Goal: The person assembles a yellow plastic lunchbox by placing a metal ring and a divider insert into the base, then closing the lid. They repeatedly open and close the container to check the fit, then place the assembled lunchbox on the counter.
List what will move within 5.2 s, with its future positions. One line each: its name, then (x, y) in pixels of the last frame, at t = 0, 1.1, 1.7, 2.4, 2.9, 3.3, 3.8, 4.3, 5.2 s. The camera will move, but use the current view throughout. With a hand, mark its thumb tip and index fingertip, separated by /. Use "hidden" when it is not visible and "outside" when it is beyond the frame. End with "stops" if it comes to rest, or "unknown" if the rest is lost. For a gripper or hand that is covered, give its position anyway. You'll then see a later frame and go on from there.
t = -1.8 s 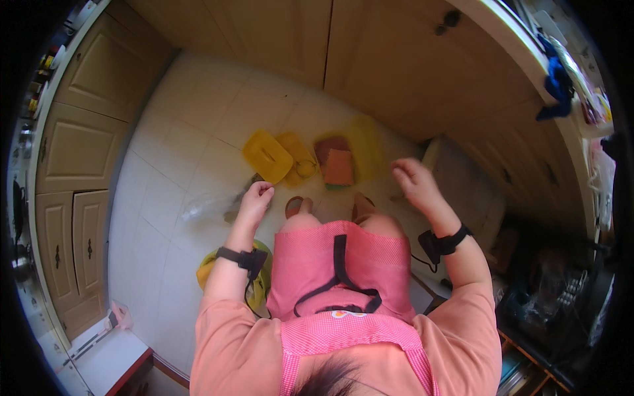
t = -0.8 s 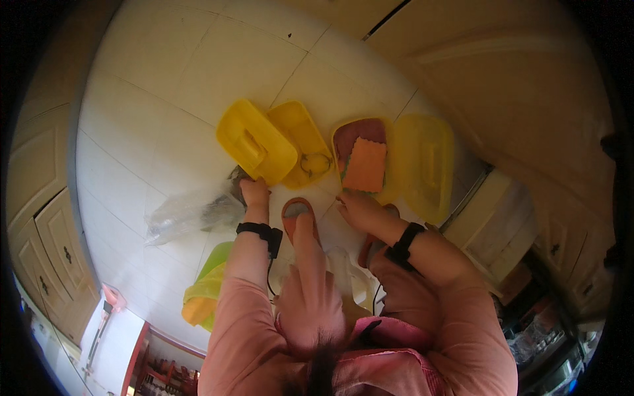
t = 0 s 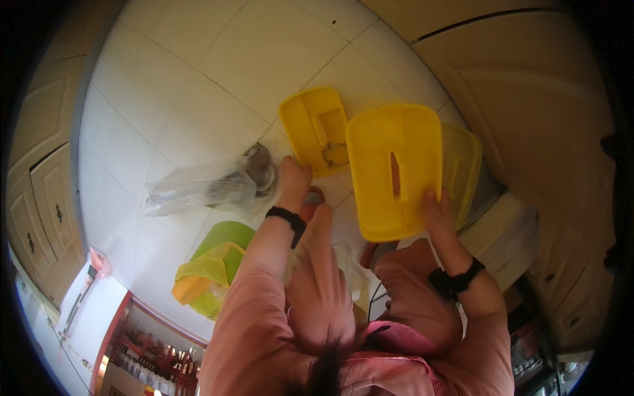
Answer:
yellow divider tray: (395, 171) (513, 200) (503, 197) (490, 221) (465, 183) (387, 182) (393, 160) stops
yellow divider tray: (317, 132) (397, 163) (384, 161) (386, 159) (386, 159) (386, 159) (386, 159) (386, 159) hidden
metal ring: (336, 154) (405, 193) (396, 189) (402, 185) (370, 176) (351, 167) (324, 155) stops
left hand: (300, 158)/(291, 158) (368, 185)/(361, 180) (362, 181)/(352, 182) (400, 193)/(405, 185) (362, 176)/(361, 173) (339, 162)/(339, 161) (316, 157)/(317, 157) (325, 161)/(324, 160) (324, 161)/(323, 161)
right hand: (428, 189)/(426, 182) (514, 227)/(512, 210) (504, 222)/(506, 204) (472, 223)/(462, 206) (464, 207)/(464, 193) (427, 199)/(425, 192) (413, 184)/(433, 171) (387, 171)/(402, 161) (383, 174)/(399, 173)

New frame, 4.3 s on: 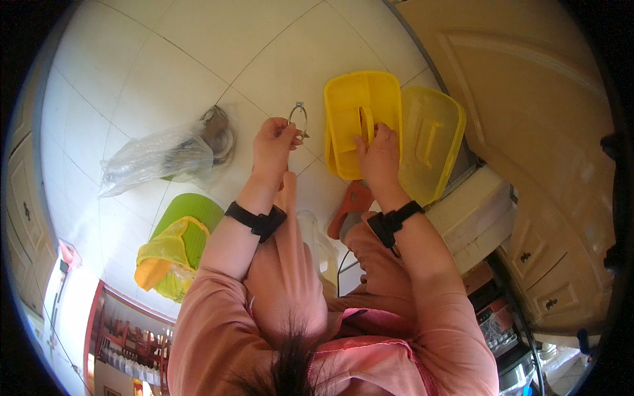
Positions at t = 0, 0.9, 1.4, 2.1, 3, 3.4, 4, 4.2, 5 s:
translucent yellow box with hinged lid: (404, 139) (404, 139) (404, 139) (379, 137) (398, 137) (404, 139) (391, 136) (370, 132) (375, 132)
metal ring: (297, 122) (295, 120) (297, 121) (303, 130) (321, 131) (371, 141) (375, 126) stops
left hand: (292, 125)/(291, 124) (291, 125)/(290, 125) (294, 125)/(292, 126) (317, 142)/(309, 143) (329, 145)/(322, 143) (366, 176)/(373, 165) (349, 154)/(351, 132) (340, 152)/(326, 129) (339, 142)/(332, 136)
right hand: (360, 138)/(377, 128) (356, 141)/(372, 140) (357, 140)/(372, 142) (362, 141)/(377, 146) (432, 166)/(460, 146) (450, 176)/(464, 157) (410, 185)/(422, 158) (376, 173)/(389, 140) (376, 157)/(405, 128)

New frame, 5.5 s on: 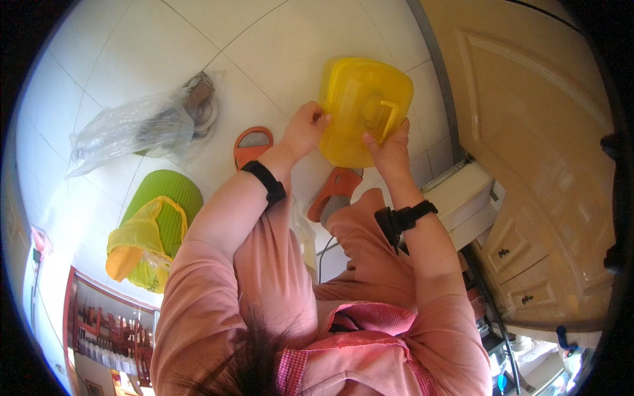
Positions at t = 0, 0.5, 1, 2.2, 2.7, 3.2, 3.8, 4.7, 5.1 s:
translucent yellow box with hinged lid: (365, 112) (367, 111) (365, 110) (371, 111) (377, 115) (372, 112) (399, 131) (380, 118) (379, 117)
yellow divider tray: (365, 109) (365, 109) (365, 109) (365, 109) (365, 109) (359, 101) (352, 102) (271, 62) (271, 62)
metal ring: (375, 108) (375, 108) (375, 108) (375, 108) (375, 108) (371, 105) (365, 101) (288, 48) (288, 48)
left hand: (328, 117)/(321, 117) (330, 119)/(321, 114) (330, 114)/(324, 103) (343, 132)/(341, 102) (369, 158)/(382, 135) (342, 126)/(336, 118) (304, 127)/(299, 121) (316, 150)/(322, 139) (328, 161)/(331, 152)
right hand: (365, 136)/(403, 116) (368, 137)/(400, 115) (365, 134)/(399, 114) (383, 137)/(405, 122) (390, 155)/(432, 123) (383, 153)/(420, 119) (398, 165)/(431, 133) (406, 168)/(429, 133) (405, 166)/(426, 131)

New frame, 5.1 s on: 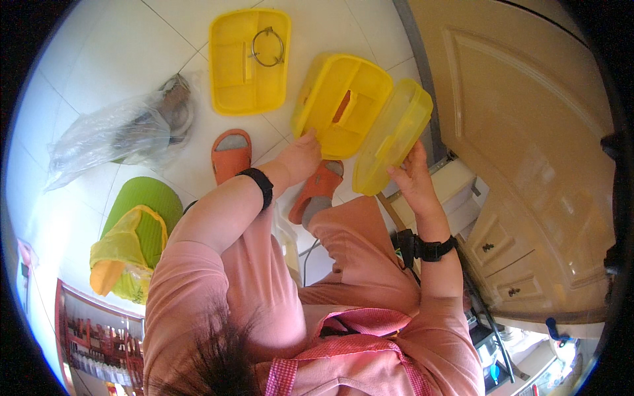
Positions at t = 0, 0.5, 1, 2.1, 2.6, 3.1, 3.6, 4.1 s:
yellow divider tray: (345, 106) (344, 106) (342, 105) (332, 106) stops
left hand: (308, 162)/(310, 152) (341, 139)/(332, 124) (346, 123)/(337, 117) (334, 123)/(325, 122) (337, 123)/(328, 123) stops
right hand: (387, 166)/(408, 130) (384, 167)/(405, 131) (385, 163)/(401, 130) (374, 168)/(398, 129) (371, 171)/(398, 128) (368, 170)/(399, 126) (367, 170)/(398, 126) (362, 169)/(396, 123)

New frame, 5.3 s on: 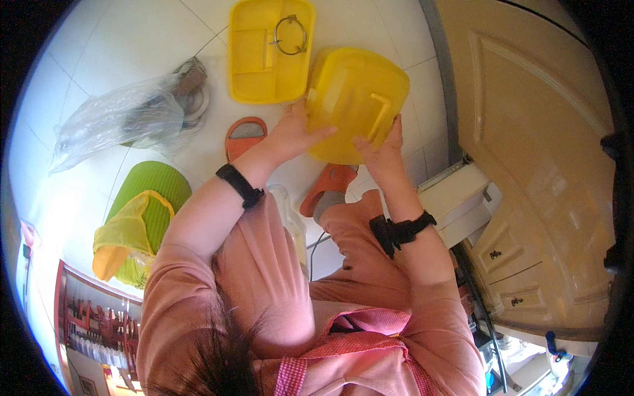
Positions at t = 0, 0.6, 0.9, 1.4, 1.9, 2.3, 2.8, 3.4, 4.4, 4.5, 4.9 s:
translucent yellow box with hinged lid: (356, 104) (368, 105) (375, 105) (378, 106) (377, 106) (376, 106) (401, 119) (467, 313) (347, 348) (347, 352) (343, 368)
left hand: (333, 128)/(310, 95) (346, 133)/(331, 106) (340, 114)/(335, 113) (335, 107)/(338, 110) (337, 106)/(340, 110) (331, 111)/(328, 105) (353, 99)/(351, 99) (440, 383)/(463, 313) (323, 373)/(301, 353) (328, 377)/(306, 363) (313, 377)/(289, 342)
right hand: (353, 138)/(391, 110) (363, 139)/(411, 114) (386, 137)/(410, 117) (388, 137)/(408, 116) (386, 138)/(409, 115) (387, 134)/(409, 115) (423, 149)/(428, 127) (486, 314)/(503, 264) (378, 349)/(390, 310) (376, 350)/(386, 312) (329, 379)/(372, 371)

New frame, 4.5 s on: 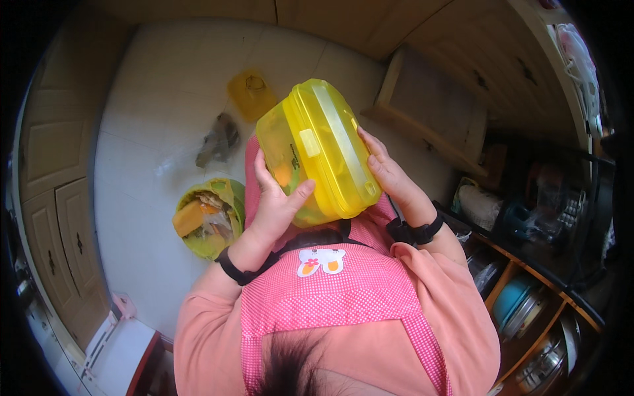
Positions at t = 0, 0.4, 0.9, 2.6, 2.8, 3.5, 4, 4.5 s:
left hand: (307, 176)/(267, 145) (287, 173)/(267, 154) (287, 166)/(292, 156) (298, 170)/(268, 149) (302, 170)/(266, 147) (304, 160)/(274, 147) stops
right hand: (366, 158)/(358, 133) (346, 227)/(353, 157) (341, 207)/(353, 155) (340, 200)/(345, 143) (340, 197)/(342, 142) (343, 202)/(341, 149) (337, 202)/(336, 147) unknown

